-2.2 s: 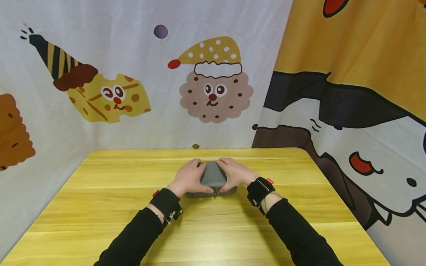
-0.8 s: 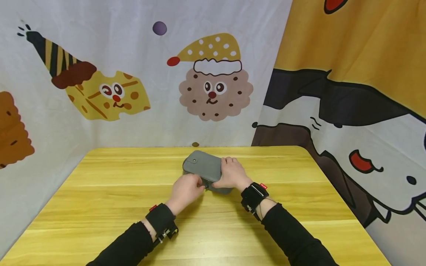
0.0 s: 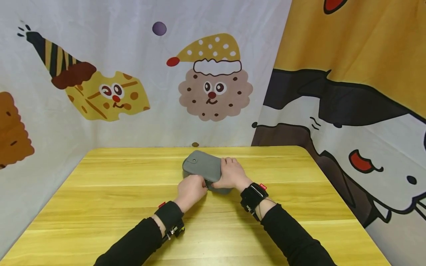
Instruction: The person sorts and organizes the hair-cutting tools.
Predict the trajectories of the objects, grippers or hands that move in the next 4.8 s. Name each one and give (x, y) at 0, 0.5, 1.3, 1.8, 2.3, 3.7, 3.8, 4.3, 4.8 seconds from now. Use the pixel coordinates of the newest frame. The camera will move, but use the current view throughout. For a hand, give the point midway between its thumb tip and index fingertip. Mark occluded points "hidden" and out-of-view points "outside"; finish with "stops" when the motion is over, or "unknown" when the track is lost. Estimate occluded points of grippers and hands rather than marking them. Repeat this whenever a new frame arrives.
left hand: (206, 191) (202, 190) (204, 187) (202, 188) (201, 188) (200, 186) (197, 185) (185, 182) (178, 178)

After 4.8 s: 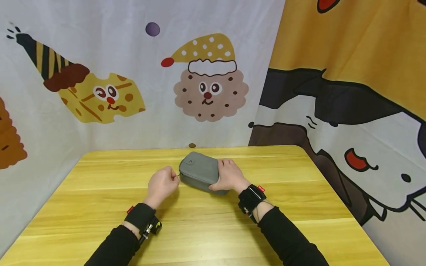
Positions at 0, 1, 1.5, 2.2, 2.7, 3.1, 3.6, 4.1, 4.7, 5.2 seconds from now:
left hand: (175, 180) (172, 174) (172, 170) (175, 166) (175, 173) (177, 179) (179, 184) stops
right hand: (214, 174) (215, 173) (214, 173) (215, 174) (218, 174) (220, 172) (221, 171) (213, 171) (198, 176) (198, 176)

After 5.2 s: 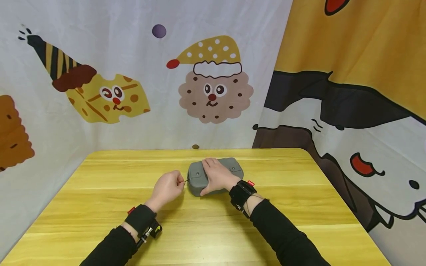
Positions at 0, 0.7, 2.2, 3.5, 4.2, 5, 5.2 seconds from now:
left hand: (183, 185) (188, 189) (184, 179) (189, 168) (192, 167) (189, 161) (188, 162)

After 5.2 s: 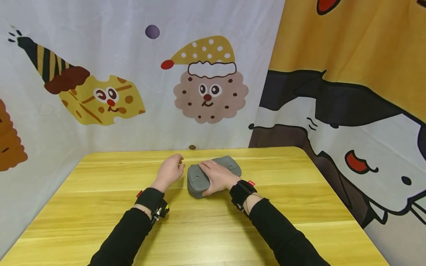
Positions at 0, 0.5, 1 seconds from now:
left hand: (184, 162) (182, 168) (179, 171)
right hand: (201, 179) (197, 174) (197, 171)

